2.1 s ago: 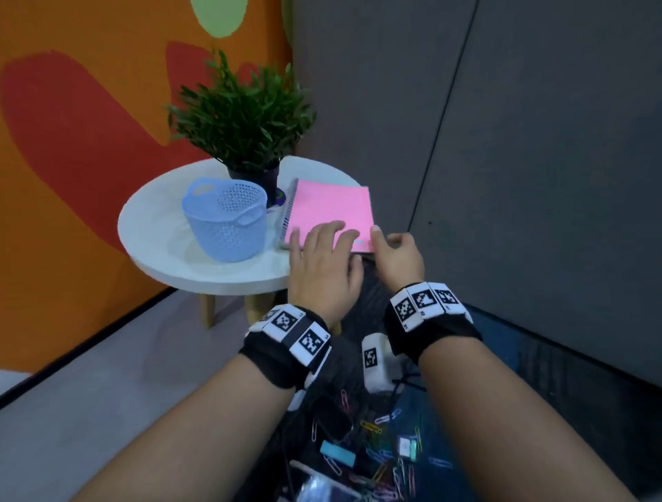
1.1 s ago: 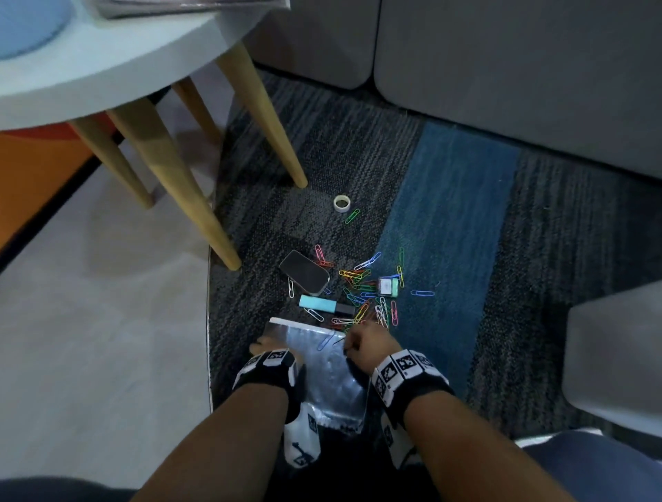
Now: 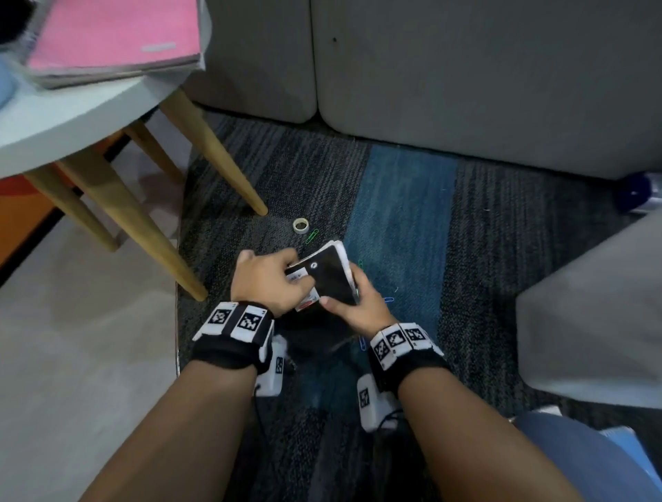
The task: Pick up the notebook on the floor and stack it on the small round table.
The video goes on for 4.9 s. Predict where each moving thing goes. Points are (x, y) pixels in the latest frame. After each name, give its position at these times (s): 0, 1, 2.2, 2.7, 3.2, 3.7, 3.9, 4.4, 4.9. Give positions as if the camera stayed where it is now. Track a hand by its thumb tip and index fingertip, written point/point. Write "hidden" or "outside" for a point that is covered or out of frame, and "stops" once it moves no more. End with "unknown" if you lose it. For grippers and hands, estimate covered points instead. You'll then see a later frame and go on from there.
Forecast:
black spiral notebook: (321, 295) (486, 337) (446, 343) (438, 260) (318, 73) (257, 65) (231, 61) (165, 52) (151, 50)
white plastic-covered notebook: hidden (569, 429) (534, 394) (450, 304) (372, 149) (249, 63) (214, 13) outside outside
left hand: (308, 276)/(287, 280) (448, 311)/(458, 300) (424, 309)/(446, 289) (438, 311)/(446, 263) (364, 148)/(353, 104) (220, 55)/outside outside (162, 56)/outside (104, 30)/outside
right hand: (321, 299)/(337, 267) (504, 335)/(504, 336) (511, 381)/(510, 390) (458, 255)/(454, 274) (395, 129)/(406, 113) (303, 79)/(329, 80) (282, 45)/(301, 36) outside outside/(171, 6)

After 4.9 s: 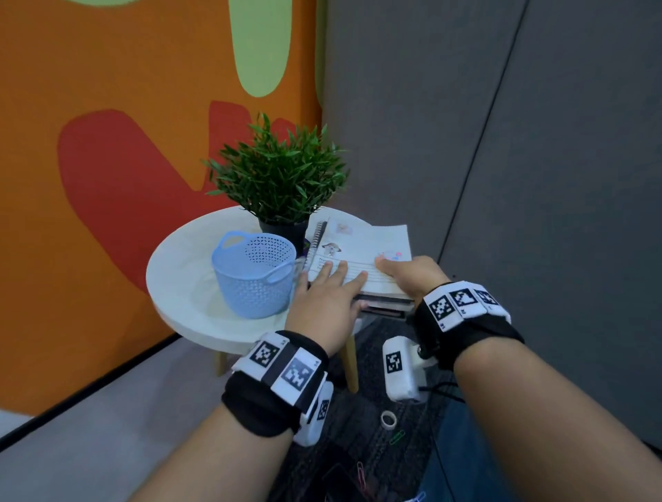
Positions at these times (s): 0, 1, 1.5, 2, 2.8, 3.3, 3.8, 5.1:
white plastic-covered notebook: (362, 261) (315, 238) stops
blue spiral journal: outside outside outside outside outside outside (583, 492) (374, 260)
left hand: (364, 294)/(366, 263) (536, 455)/(549, 413) outside outside outside outside (499, 460)/(506, 447) (363, 288)/(365, 260)
right hand: (374, 259)/(385, 269) (563, 423)/(562, 417) outside outside outside outside outside/(603, 485) (408, 264)/(406, 273)

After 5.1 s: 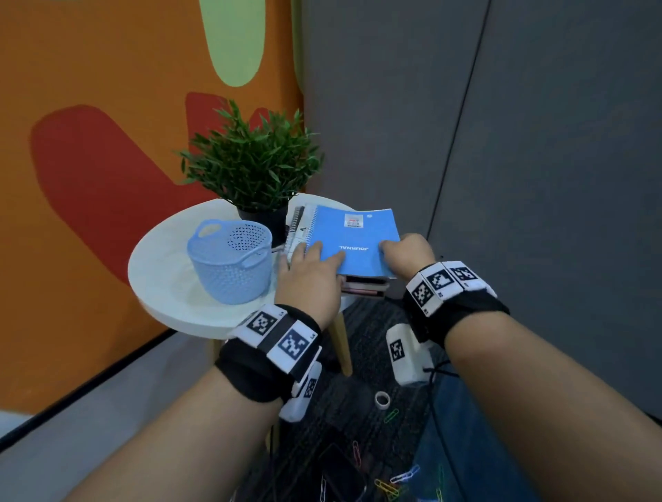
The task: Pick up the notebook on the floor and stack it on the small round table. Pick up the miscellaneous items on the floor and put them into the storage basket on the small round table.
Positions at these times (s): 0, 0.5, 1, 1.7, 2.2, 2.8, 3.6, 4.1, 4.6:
black and gray hole punch: (341, 471) (341, 471) (341, 471) (341, 473) (349, 483) (329, 482) (352, 413) (364, 303) (249, 219)
light blue highlighter: outside outside outside outside outside outside (388, 423) (411, 321) (326, 229)
left hand: (341, 269)/(343, 242) (339, 270)/(337, 239) (404, 380)/(413, 357) (325, 472)/(333, 446) (331, 496)/(345, 438) outside/(312, 474) (369, 433)/(339, 394) (392, 327)/(352, 280) (269, 235)/(225, 199)
right hand: (387, 244)/(387, 254) (376, 238)/(388, 244) (416, 328)/(417, 319) (346, 501)/(356, 458) (344, 500)/(349, 463) outside (383, 445)/(395, 434) (402, 347)/(420, 335) (326, 237)/(330, 225)

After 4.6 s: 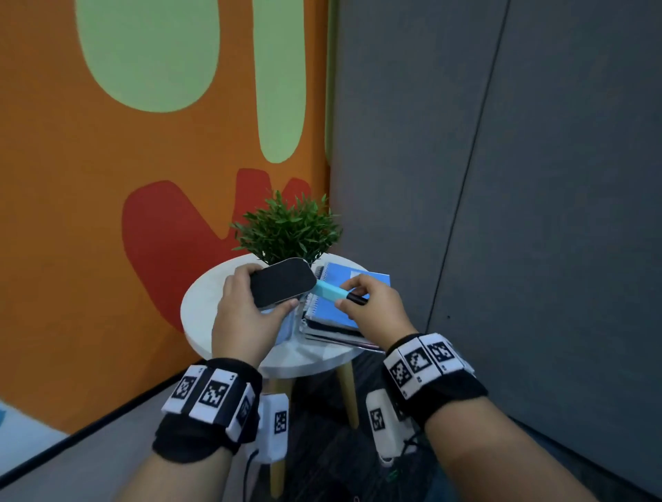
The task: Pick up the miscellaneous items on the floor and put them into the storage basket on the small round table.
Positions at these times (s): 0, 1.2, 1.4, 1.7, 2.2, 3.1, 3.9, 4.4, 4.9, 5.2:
black and gray hole punch: (282, 283) (244, 285) (247, 293) (251, 301) hidden hidden hidden (247, 304) stops
light blue highlighter: (338, 293) (275, 297) (280, 307) hidden hidden hidden hidden (270, 313) stops
small green and white stamp: outside outside outside outside outside outside outside (365, 460) (362, 477) (370, 473)
left hand: (296, 297)/(268, 269) (253, 300)/(228, 257) (256, 305)/(233, 273) (260, 310)/(251, 279) (295, 290)/(297, 269) outside outside/(380, 500) (366, 450)/(365, 443) (363, 464)/(359, 456) (370, 459)/(367, 450)
right hand: (338, 299)/(342, 291) (267, 314)/(268, 297) (273, 318)/(274, 315) (280, 320)/(281, 320) (305, 306)/(301, 298) outside outside/(383, 494) (384, 465)/(375, 448) (390, 474)/(377, 463) (395, 475)/(385, 470)

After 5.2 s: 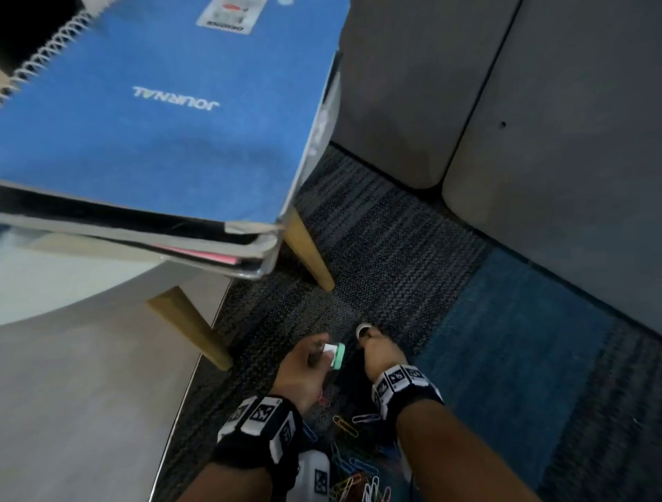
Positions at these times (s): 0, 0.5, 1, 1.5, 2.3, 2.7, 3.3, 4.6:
small green and white stamp: (333, 355) (312, 344) hidden hidden outside outside stops
small white tape roll: (364, 331) (343, 335) outside outside hidden hidden hidden hidden
bunch of colored paper clips: (352, 461) (352, 461) (352, 461) (352, 461) (352, 461) (352, 461) (352, 461) (338, 454)
left hand: (329, 350)/(328, 334) (307, 340)/(299, 323) unknown
right hand: (372, 349)/(362, 338) (350, 345)/(338, 324) unknown

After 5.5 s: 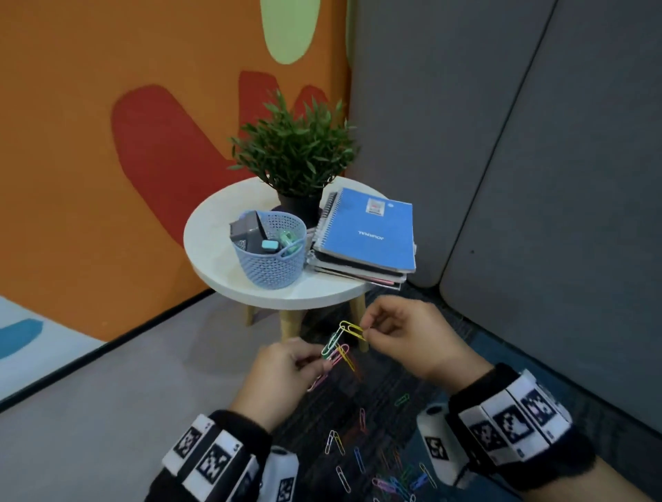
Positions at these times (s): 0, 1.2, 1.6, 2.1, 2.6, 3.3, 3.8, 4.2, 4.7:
bunch of colored paper clips: (339, 344) (276, 200) (287, 235) (287, 235) hidden hidden hidden hidden hidden
white paper clip: hidden hidden hidden hidden hidden hidden (287, 213) (265, 211) hidden
light blue plastic basket: (271, 250) (271, 250) (271, 250) (271, 250) (288, 248) (265, 239) (261, 238) (264, 241) (275, 247)
left hand: (331, 361)/(334, 356) (278, 207)/(274, 205) (276, 207)/(274, 200) (273, 210)/(282, 204) (300, 243)/(289, 240) (271, 236)/(264, 232) (266, 234)/(259, 235) (270, 241)/(263, 243) (288, 233)/(276, 225)
right hand: (366, 335)/(363, 334) (285, 212)/(286, 215) (306, 208)/(290, 211) (322, 239)/(311, 234) (322, 236)/(306, 239) (297, 250)/(296, 255) (301, 218)/(287, 223) (274, 210)/(269, 207) (286, 206)/(284, 213)

